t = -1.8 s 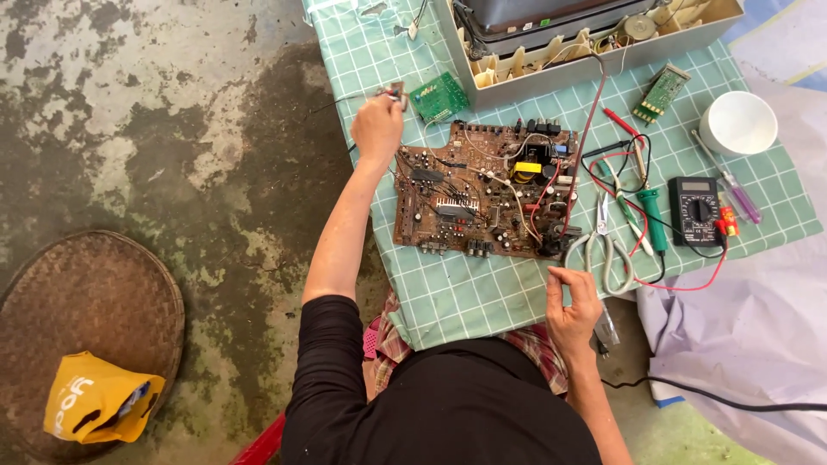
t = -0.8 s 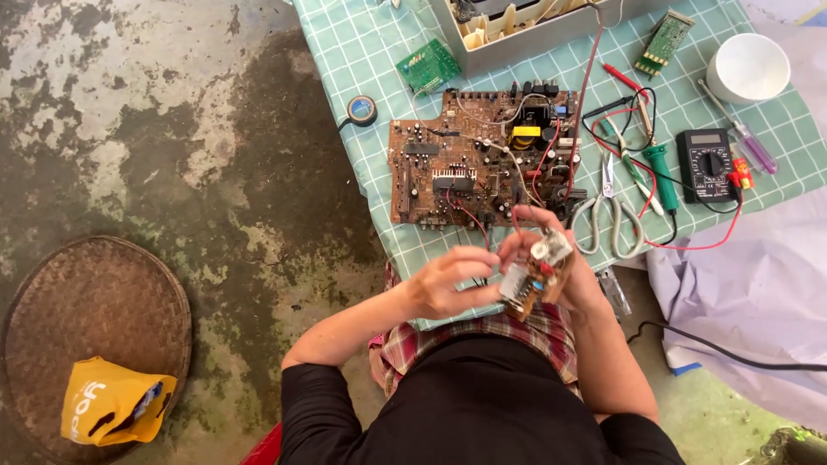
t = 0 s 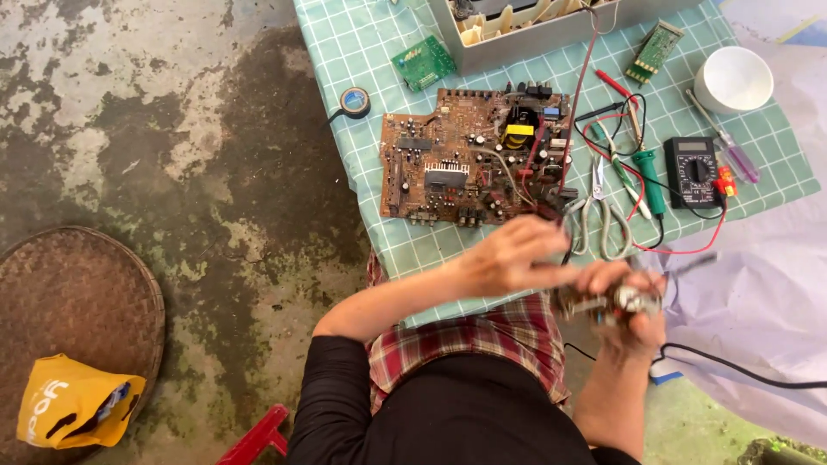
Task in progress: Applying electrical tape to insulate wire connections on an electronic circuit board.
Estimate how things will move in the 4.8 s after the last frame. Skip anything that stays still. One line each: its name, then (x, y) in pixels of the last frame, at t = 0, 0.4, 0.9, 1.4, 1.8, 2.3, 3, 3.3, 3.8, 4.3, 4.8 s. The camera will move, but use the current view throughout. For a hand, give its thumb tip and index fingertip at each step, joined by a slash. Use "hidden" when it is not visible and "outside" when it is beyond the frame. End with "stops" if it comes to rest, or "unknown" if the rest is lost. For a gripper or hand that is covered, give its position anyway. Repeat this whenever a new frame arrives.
small brown circuit board with black wires: (610, 302) (521, 307) (467, 283) stops
left hand: (562, 258)/(581, 269) (480, 296)/(487, 303) (422, 264)/(441, 276) (468, 268)/(431, 223) (450, 272)/(449, 254) (446, 276)/(433, 243) (457, 233)/(454, 193) (440, 227)/(427, 190) (416, 220)/(414, 192) (399, 225)/(413, 200) (400, 228)/(412, 200)
right hand: (641, 325)/(637, 282) (523, 312)/(517, 291) (463, 286)/(464, 264) (546, 252)/(528, 234) (520, 216)/(510, 212) (514, 233)/(503, 237) (499, 236)/(483, 233) (479, 237)/(453, 246) (507, 269)/(516, 261) (546, 259)/(539, 242) (565, 250)/(570, 235)

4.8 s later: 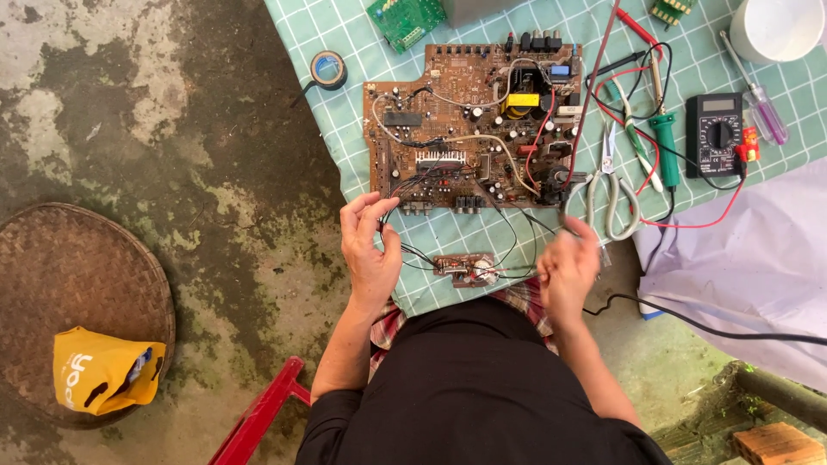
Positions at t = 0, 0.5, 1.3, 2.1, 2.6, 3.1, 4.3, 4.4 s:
left hand: (384, 228)/(395, 202) (393, 222)/(402, 198) (465, 211)/(480, 205) (431, 201)/(450, 195) (444, 193)/(464, 172) (469, 217)/(491, 205) (462, 205)/(474, 200) (465, 203)/(486, 189)
right hand: (562, 235)/(568, 219) (583, 225)/(559, 218) (577, 228)/(584, 220) (502, 207)/(503, 194) (507, 191)/(506, 191) (506, 202)/(504, 203) (535, 209)/(532, 200) (529, 210)/(530, 200)

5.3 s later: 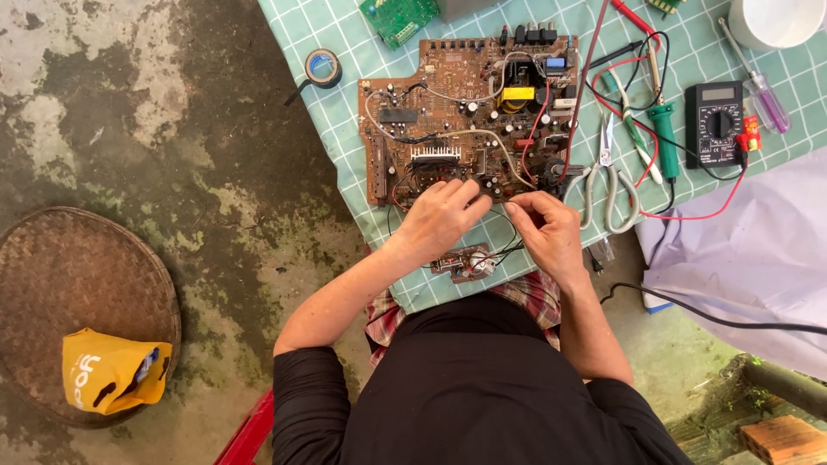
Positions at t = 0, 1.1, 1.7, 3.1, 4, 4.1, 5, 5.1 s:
roll of black electrical tape: (323, 68) (323, 68) (323, 68) (323, 68) (323, 68) (323, 68) (336, 79) (335, 80)
gray-handled scissors: (605, 174) (605, 174) (605, 174) (605, 174) (605, 174) (603, 174) (621, 222) (568, 257)
left hand: (478, 201)/(480, 207) (481, 207)/(497, 196) (475, 195)/(490, 179) (482, 203)/(478, 204) (309, 106)/(292, 76) (317, 102)/(304, 69) (333, 109)/(326, 68) (325, 111)/(308, 69)
right hand: (508, 202)/(506, 204) (490, 226)/(488, 202) (497, 216)/(491, 213) (489, 207)/(488, 204) (584, 205)/(625, 185) (584, 199)/(623, 188) (593, 251)/(604, 227) (564, 290)/(541, 244)

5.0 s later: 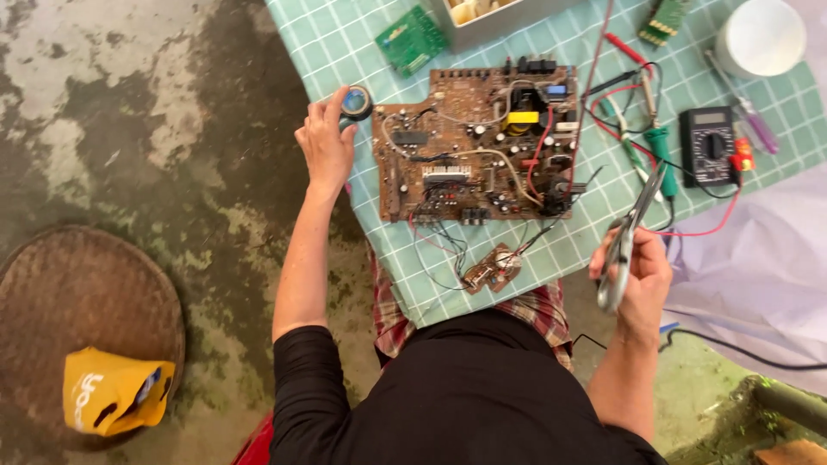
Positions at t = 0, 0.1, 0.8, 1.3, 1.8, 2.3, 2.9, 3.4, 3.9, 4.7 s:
roll of black electrical tape: (355, 102) (353, 103) (343, 133) (369, 179) (371, 190) (364, 196) (368, 189) (347, 70) (351, 76) (352, 78)
gray-handled scissors: (629, 232) (580, 265) (383, 246) (385, 245) (380, 246) (382, 241) (443, 258) (623, 192) (612, 197) (607, 191)
left hand: (351, 129)/(347, 91) (343, 131)/(330, 93) (337, 160)/(333, 156) (346, 169)/(350, 170) (349, 189)/(350, 189) (352, 185)/(353, 186) (350, 179)/(354, 183) (355, 84)/(355, 87) (339, 97)/(336, 96) (341, 104)/(346, 51)
right hand: (603, 262)/(613, 238) (577, 297)/(553, 255) (393, 239)/(371, 265) (398, 241)/(375, 261) (388, 248)/(374, 258) (388, 245)/(380, 258) (439, 237)/(422, 263) (607, 206)/(619, 202) (595, 210)/(629, 205) (592, 205)/(628, 205)

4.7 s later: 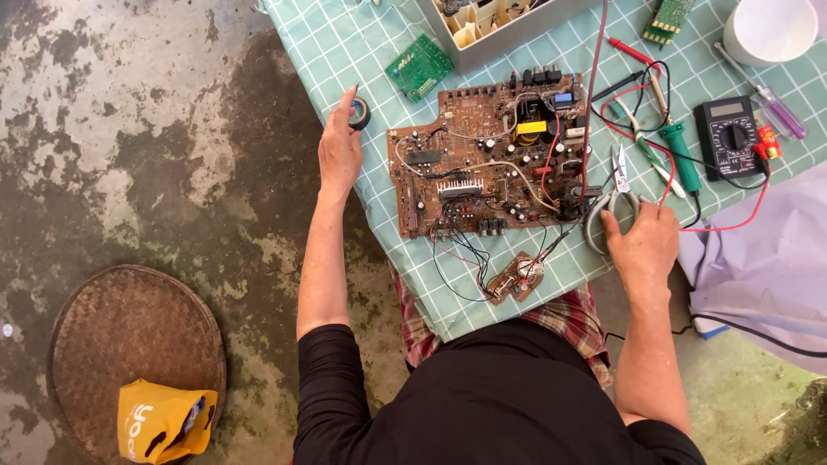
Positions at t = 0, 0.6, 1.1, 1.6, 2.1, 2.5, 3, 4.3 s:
roll of black electrical tape: (357, 114) (360, 112) (359, 111) (359, 112) (359, 112) (359, 113) (360, 113) (378, 156)
left hand: (351, 137)/(351, 89) (356, 133)/(353, 90) (361, 129)/(349, 90) (348, 134)/(351, 96) (358, 128)/(357, 94) (346, 139)/(360, 99) (362, 133)/(364, 100) (376, 175)/(340, 135)
right hand: (604, 212)/(643, 208) (604, 211)/(641, 210) (603, 211)/(642, 211) (603, 211)/(641, 210) (602, 211)/(641, 210) (603, 212)/(642, 210) (604, 212)/(641, 210) (626, 220)/(637, 215)

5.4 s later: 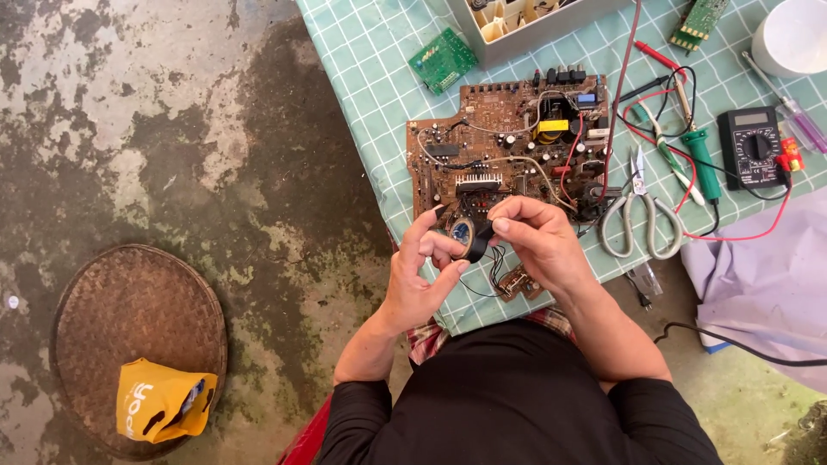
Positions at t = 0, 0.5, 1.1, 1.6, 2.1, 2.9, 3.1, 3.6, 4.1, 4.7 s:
roll of black electrical tape: (468, 238) (466, 243) (471, 245) (462, 237) (412, 162) (369, 111) stops
short strip of black tape: (439, 211) (431, 201) (437, 201) (430, 203) (433, 204) (438, 205) (439, 206) (503, 245) (518, 276) (605, 251)
left hand: (463, 263)/(433, 208) (464, 267)/(424, 203) (472, 267)/(430, 202) (465, 258)/(421, 204) (415, 184)/(397, 156) (404, 158)/(393, 128) (442, 231)/(439, 203) (499, 285)/(500, 245) (513, 275)/(502, 224) (533, 196)/(529, 193)
right hand: (497, 222)/(495, 228) (495, 217)/(496, 218) (490, 237)/(484, 236) (476, 274)/(471, 233) (492, 265)/(490, 242) (506, 256)/(501, 243) (501, 250)/(495, 232) (513, 249)/(514, 240) (522, 280)/(522, 274) (609, 261)/(614, 248)

